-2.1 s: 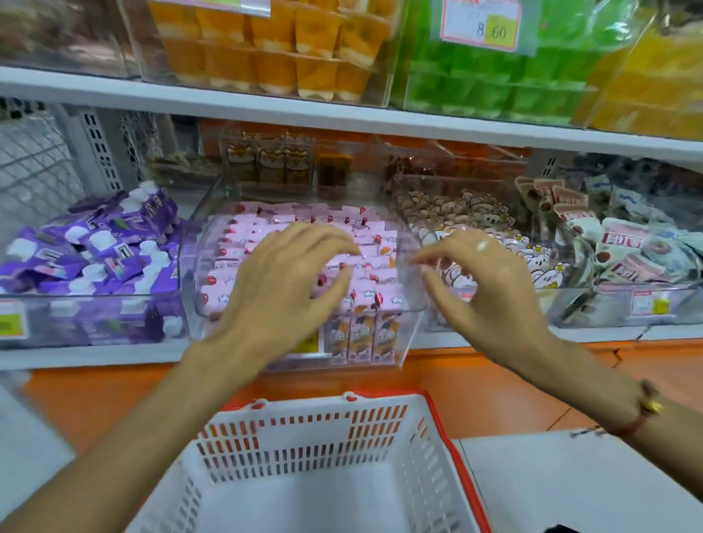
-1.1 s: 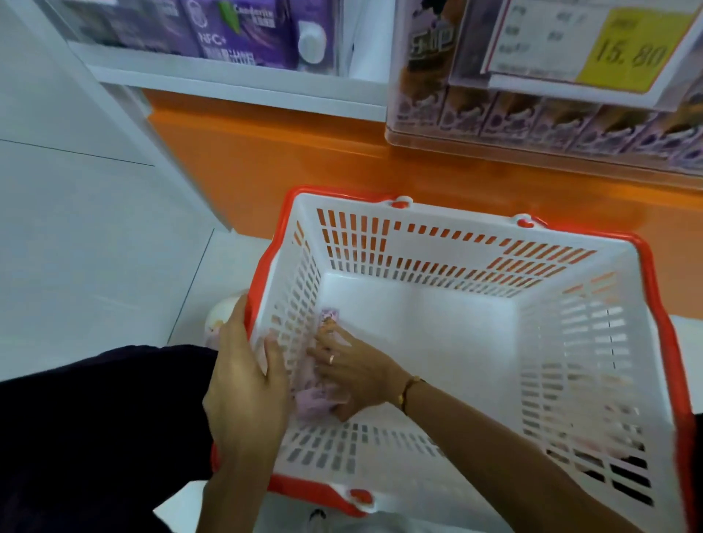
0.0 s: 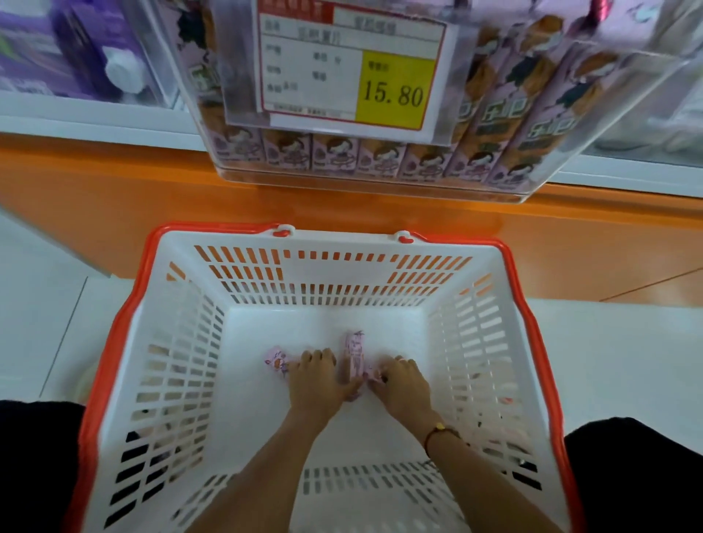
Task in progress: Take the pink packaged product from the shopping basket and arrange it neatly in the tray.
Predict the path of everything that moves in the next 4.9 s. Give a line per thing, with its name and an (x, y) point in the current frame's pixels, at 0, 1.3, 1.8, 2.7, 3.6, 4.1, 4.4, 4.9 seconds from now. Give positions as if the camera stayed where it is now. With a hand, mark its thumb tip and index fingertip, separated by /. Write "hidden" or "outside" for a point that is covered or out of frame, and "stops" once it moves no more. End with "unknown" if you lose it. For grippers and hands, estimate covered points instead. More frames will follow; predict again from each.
pink snack packet: (375, 376) hidden hidden outside hidden hidden hidden hidden
pink snack packet: (355, 357) hidden outside outside outside outside hidden outside
right hand: (371, 374)/(380, 363) outside unknown

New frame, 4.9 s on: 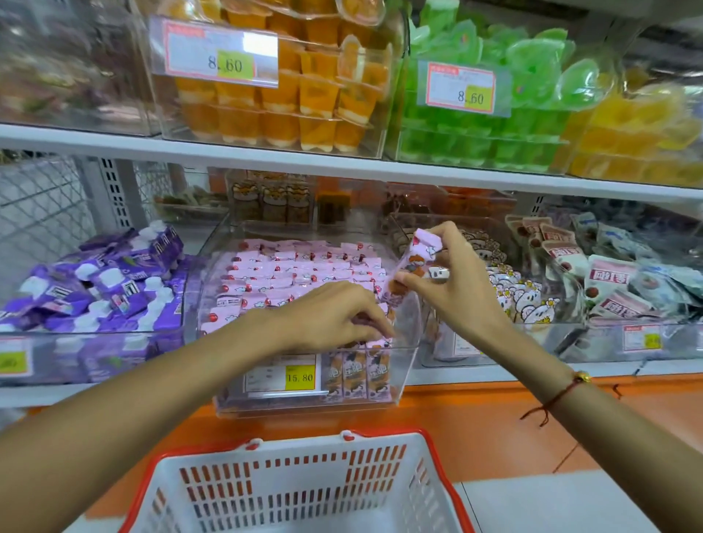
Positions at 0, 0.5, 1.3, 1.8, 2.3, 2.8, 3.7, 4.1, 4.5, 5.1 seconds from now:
pink snack packet: (411, 267) (391, 299) hidden hidden hidden hidden hidden hidden hidden hidden
pink snack packet: hidden hidden outside outside outside (328, 471) (427, 301) (418, 274) (402, 309) (391, 341)
left hand: (383, 332)/(396, 332) (389, 330)/(384, 272) (355, 402)/(365, 402) outside outside (331, 482)/(316, 442) (404, 337)/(383, 303) (387, 333)/(383, 308) (377, 322)/(377, 315) (377, 331)/(375, 325)
right hand: (392, 273)/(415, 245) (382, 306)/(387, 286) (366, 471)/(353, 474) outside outside (365, 397)/(320, 442) (412, 309)/(425, 298) (407, 302)/(445, 226) (407, 319)/(392, 284) (412, 357)/(397, 341)

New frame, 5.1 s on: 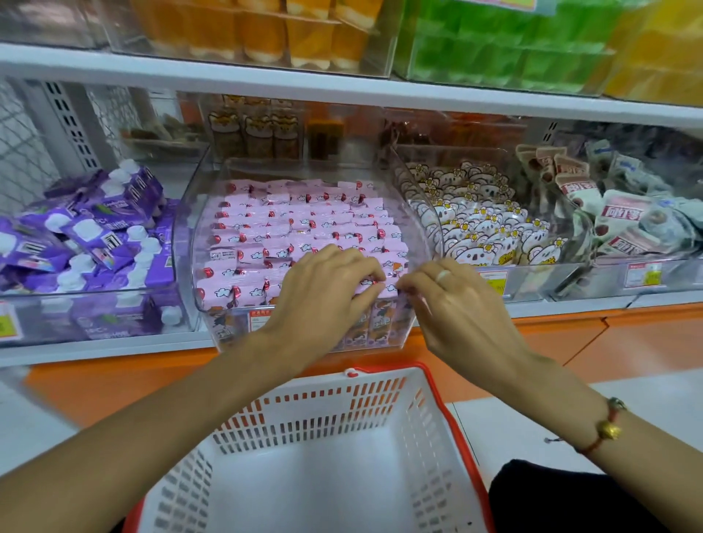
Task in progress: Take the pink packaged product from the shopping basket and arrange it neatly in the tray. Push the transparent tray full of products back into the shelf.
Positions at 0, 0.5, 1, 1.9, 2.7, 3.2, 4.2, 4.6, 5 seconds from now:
left hand: (384, 282)/(381, 274) (414, 281)/(414, 262) (404, 266)/(405, 253) (317, 271)/(311, 266) (302, 264)/(311, 242) (300, 227)/(295, 197) (192, 257)/(211, 275) stops
right hand: (419, 306)/(405, 290) (423, 258)/(416, 251) (430, 263)/(424, 244) (329, 279)/(327, 267) (327, 261)/(327, 244) (322, 235)/(321, 203) (207, 276)/(210, 234) (313, 256)/(321, 207) (318, 263)/(317, 236)

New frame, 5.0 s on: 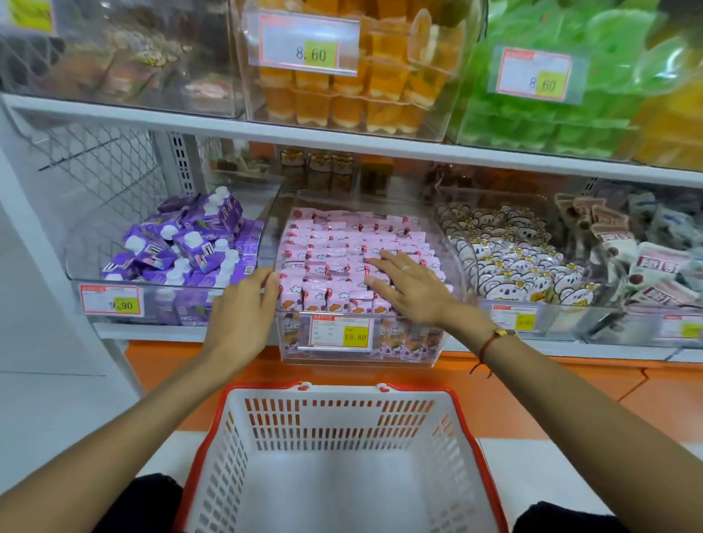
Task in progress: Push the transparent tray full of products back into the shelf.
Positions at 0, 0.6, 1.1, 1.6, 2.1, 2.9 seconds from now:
transparent tray of pink snack packets: (362, 284) (362, 282) (357, 270) (357, 262) stops
left hand: (278, 271)/(282, 283) (280, 244)/(279, 242) (280, 220)/(278, 240) (283, 221)/(279, 228) (339, 294)/(350, 259) (350, 264)/(348, 235)
right hand: (368, 283)/(367, 260) (448, 263)/(455, 264) (452, 251)/(450, 262) (437, 238)/(438, 245) (402, 300)/(391, 261) (374, 265)/(375, 238)

